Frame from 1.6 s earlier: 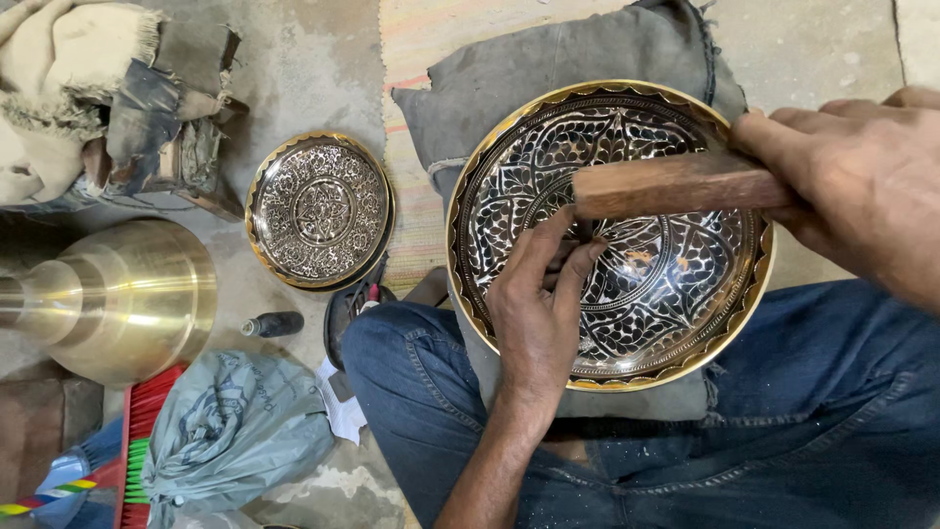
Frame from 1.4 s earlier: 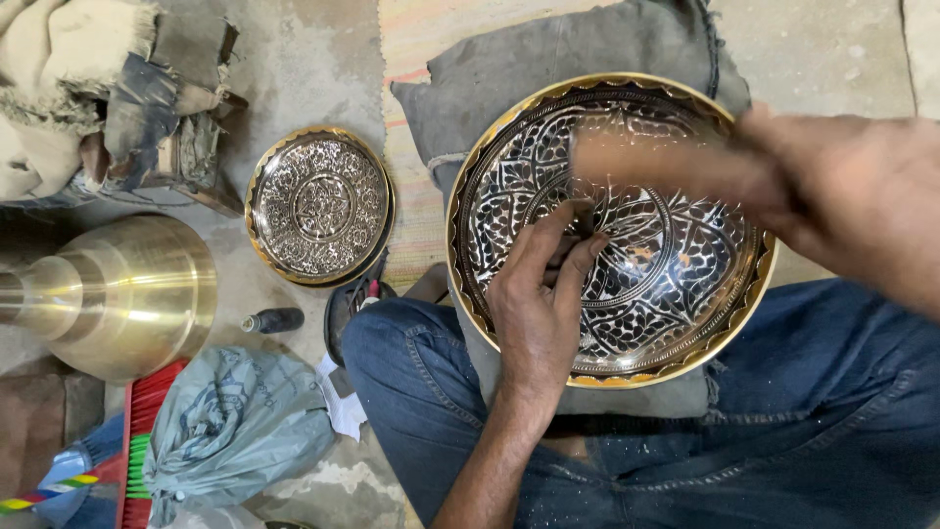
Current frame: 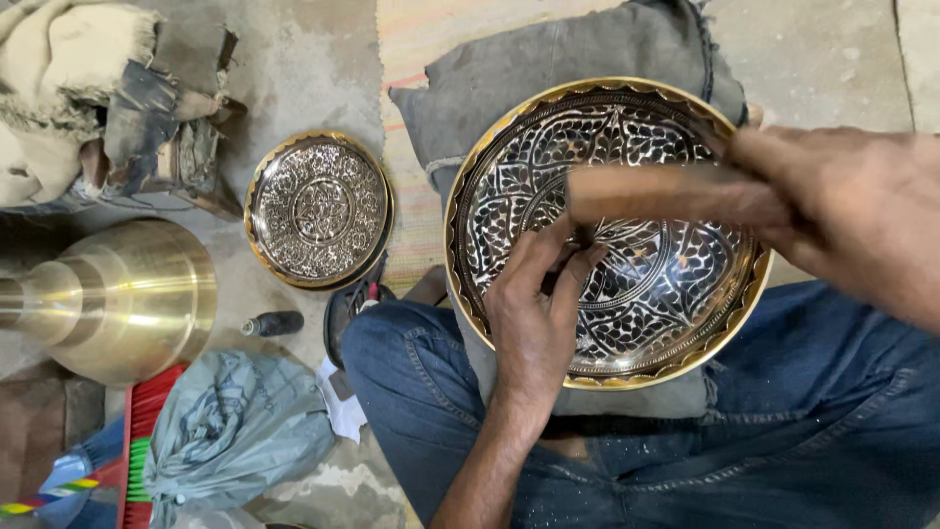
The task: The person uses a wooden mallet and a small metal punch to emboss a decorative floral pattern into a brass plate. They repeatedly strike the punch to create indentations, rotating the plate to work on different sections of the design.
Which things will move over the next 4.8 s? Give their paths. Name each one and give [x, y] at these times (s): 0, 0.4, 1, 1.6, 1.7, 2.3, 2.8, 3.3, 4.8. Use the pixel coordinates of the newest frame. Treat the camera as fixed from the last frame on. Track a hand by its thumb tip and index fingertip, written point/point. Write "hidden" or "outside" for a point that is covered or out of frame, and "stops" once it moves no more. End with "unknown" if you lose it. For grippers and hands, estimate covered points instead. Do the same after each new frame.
wooden mallet: [681, 195] [684, 203] [686, 207] [684, 214] [692, 216] [694, 227] [710, 207] [725, 199] [728, 213]
small metal punch: [583, 234] [585, 235] [586, 240] [588, 242] [588, 246] [590, 248] [593, 243] stops
left hand: [591, 255]/[580, 214] [592, 257]/[580, 215] [587, 258]/[574, 214] [590, 259]/[579, 217] [592, 262]/[585, 221] [585, 265]/[581, 212] [595, 270]/[592, 220] [599, 270]/[598, 223] [600, 269]/[598, 226]
right hand: [746, 226]/[758, 187] [744, 235]/[746, 174] [757, 245]/[755, 187] [760, 248]/[772, 211] [754, 248]/[757, 213] [750, 259]/[765, 222] [757, 280]/[771, 234] [778, 260]/[784, 220] [776, 273]/[788, 220]

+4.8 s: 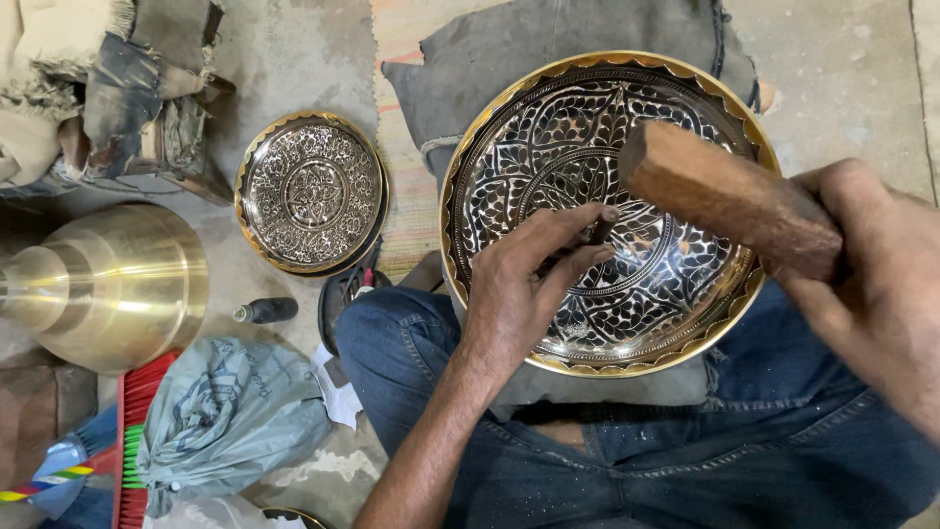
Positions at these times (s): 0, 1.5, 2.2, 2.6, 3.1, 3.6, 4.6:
wooden mallet: [733, 198] [719, 198] [708, 195] [715, 195] [699, 220] [694, 229] [716, 74]
small metal punch: [601, 229] [598, 227] [595, 227] [596, 225] [592, 234] [575, 233] [582, 301]
large engraved brass plate: [609, 213] [609, 213] [609, 213] [609, 213] [609, 213] [609, 213] [585, 216]
left hand: [600, 256]/[598, 212] [598, 254]/[596, 211] [597, 252]/[592, 211] [597, 253]/[597, 211] [594, 253]/[589, 211] [583, 250]/[577, 209] [611, 315]/[592, 286]
right hand: [780, 261]/[795, 205] [778, 258]/[784, 209] [770, 260]/[777, 204] [774, 254]/[778, 206] [763, 267]/[761, 208] [778, 284]/[773, 228] [712, 146]/[738, 84]

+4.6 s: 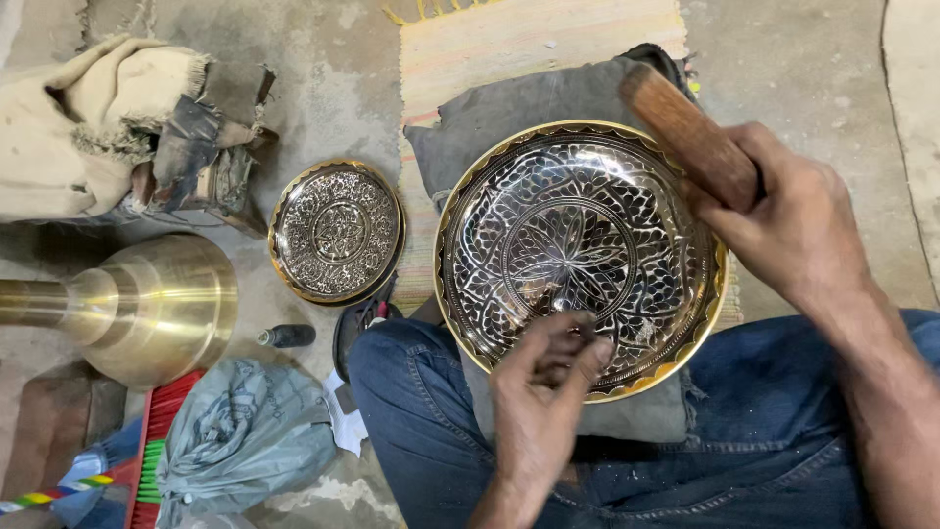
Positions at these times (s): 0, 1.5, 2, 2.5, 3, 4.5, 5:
wooden mallet: [696, 140] [726, 209] [694, 242] [722, 216] [698, 244] [711, 231] [706, 241]
small metal punch: [576, 338] [601, 240] [601, 252] [606, 245] [603, 252] [603, 249] [617, 269]
left hand: [602, 352]/[586, 325] [602, 267]/[600, 228] [604, 273]/[608, 231] [602, 274]/[605, 229] [601, 274]/[602, 230] [600, 280]/[599, 235] [618, 296]/[618, 259]
right hand: [695, 201]/[716, 149] [752, 265]/[762, 203] [745, 280]/[743, 231] [756, 273]/[765, 218] [765, 288]/[759, 236] [745, 277]/[752, 216] [743, 280]/[750, 226]

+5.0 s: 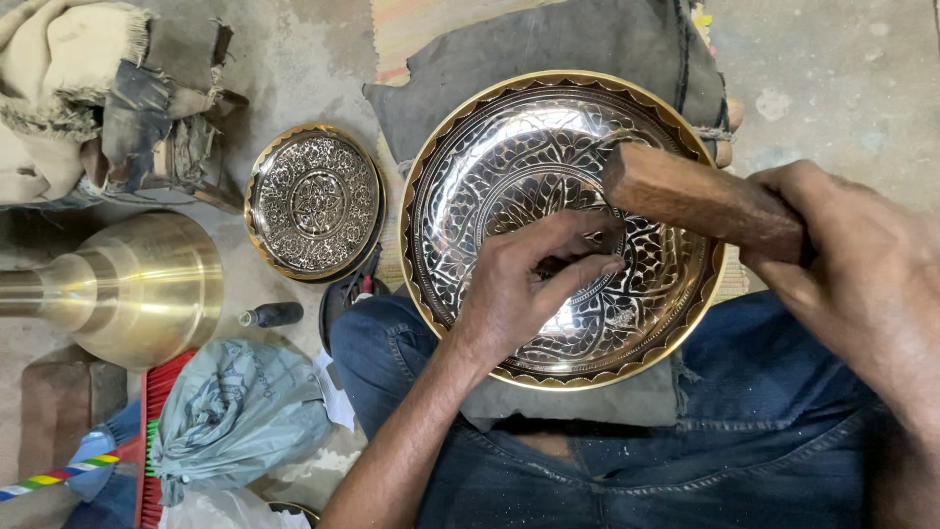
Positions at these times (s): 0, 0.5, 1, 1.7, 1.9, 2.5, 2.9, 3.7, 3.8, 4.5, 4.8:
wooden mallet: [708, 204] [730, 205] [711, 231] [789, 178] [713, 233] [712, 237] [720, 234] [744, 230] [721, 252] [721, 248] [837, 201]
small metal punch: [608, 240] [611, 239] [607, 244] [616, 238] [609, 246] [607, 250] [619, 249] [624, 249] [619, 255] [619, 261] [504, 240]
left hand: [608, 270]/[609, 228] [609, 271]/[608, 227] [612, 269]/[612, 228] [611, 270]/[619, 225] [616, 267]/[617, 226] [611, 272]/[619, 226] [613, 275]/[619, 224] [613, 283]/[631, 230] [616, 281]/[628, 231] [609, 285]/[623, 241] [519, 258]/[502, 220]
right hand: [749, 247]/[759, 187] [768, 233]/[782, 179] [770, 274]/[772, 224] [763, 235]/[800, 202] [761, 262]/[779, 227] [770, 266]/[776, 220] [762, 264]/[778, 223] [763, 284]/[789, 232] [762, 269]/[780, 231] [761, 281]/[786, 241] [761, 246]/[805, 212]

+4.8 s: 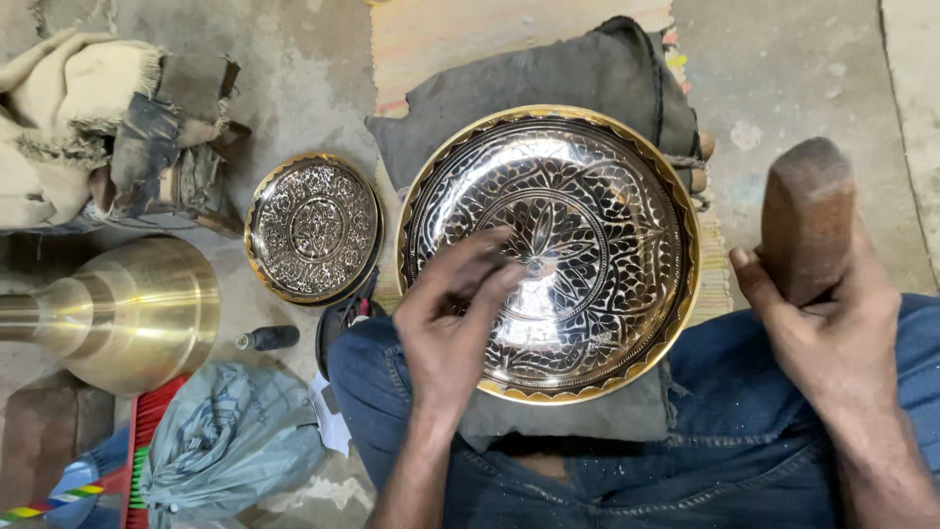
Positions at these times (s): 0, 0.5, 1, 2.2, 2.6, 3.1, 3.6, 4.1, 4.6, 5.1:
wooden mallet: [808, 223] [783, 247] [693, 272] [716, 255] [700, 262] [701, 268] [730, 262] [689, 285] [736, 284] [701, 303]
small metal punch: [499, 260] [534, 266] [585, 246] [595, 254] [591, 260] [591, 263] [600, 260] [593, 270] [608, 265] [599, 269]
left hand: [514, 277]/[497, 242] [546, 284]/[538, 249] [586, 275]/[587, 233] [592, 280]/[600, 240] [590, 279]/[597, 235] [593, 283]/[600, 240] [588, 292]/[604, 249] [596, 289]/[603, 249] [588, 293]/[612, 250] [594, 293]/[619, 249]
right hand: [741, 266]/[780, 234] [715, 278]/[740, 263] [718, 349]/[744, 259] [761, 298]/[775, 266] [770, 322]/[777, 280] [757, 308]/[771, 288] [736, 317]/[773, 280] [741, 335]/[757, 302] [741, 349]/[781, 322] [749, 354]/[770, 338]

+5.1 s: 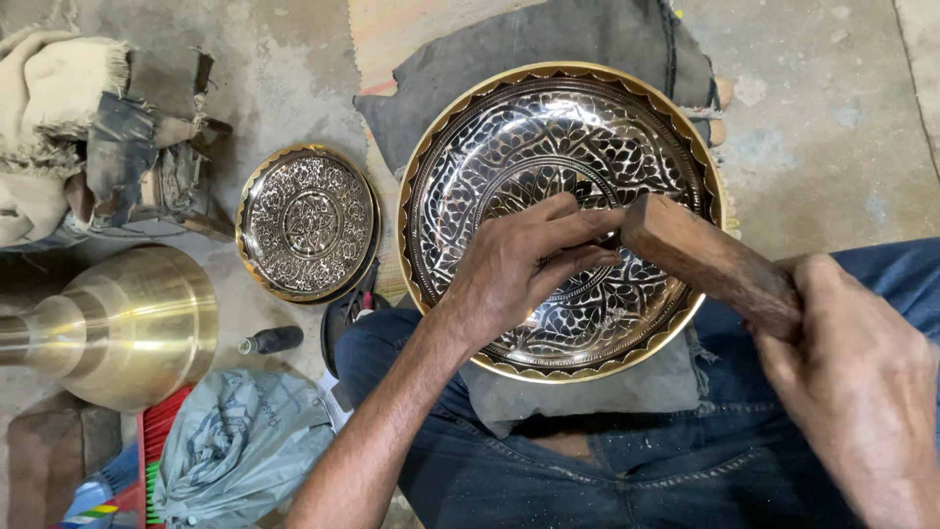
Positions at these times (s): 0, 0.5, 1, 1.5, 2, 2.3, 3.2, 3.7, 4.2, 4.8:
wooden mallet: [717, 267] [756, 256] [719, 266] [731, 235] [712, 231] [709, 243] [749, 220] [716, 256] [766, 240] [754, 260]
small metal punch: [611, 240] [626, 241] [619, 243] [597, 230] [592, 229] [590, 230] [601, 228] [604, 231] [611, 230] [614, 232]
left hand: [607, 265]/[632, 217] [606, 274]/[632, 226] [605, 273]/[622, 226] [593, 258]/[596, 211] [589, 254]/[594, 209] [588, 258]/[594, 212] [595, 261]/[611, 214] [592, 262]/[611, 217] [593, 265]/[614, 220] [592, 259]/[619, 212]
right hand: [770, 315]/[792, 297] [754, 324]/[798, 293] [762, 316]/[781, 283] [802, 290]/[795, 230] [774, 280]/[773, 232] [768, 284]/[776, 233] [758, 288]/[786, 252] [761, 293]/[781, 265] [755, 296]/[803, 281] [765, 305]/[798, 266]

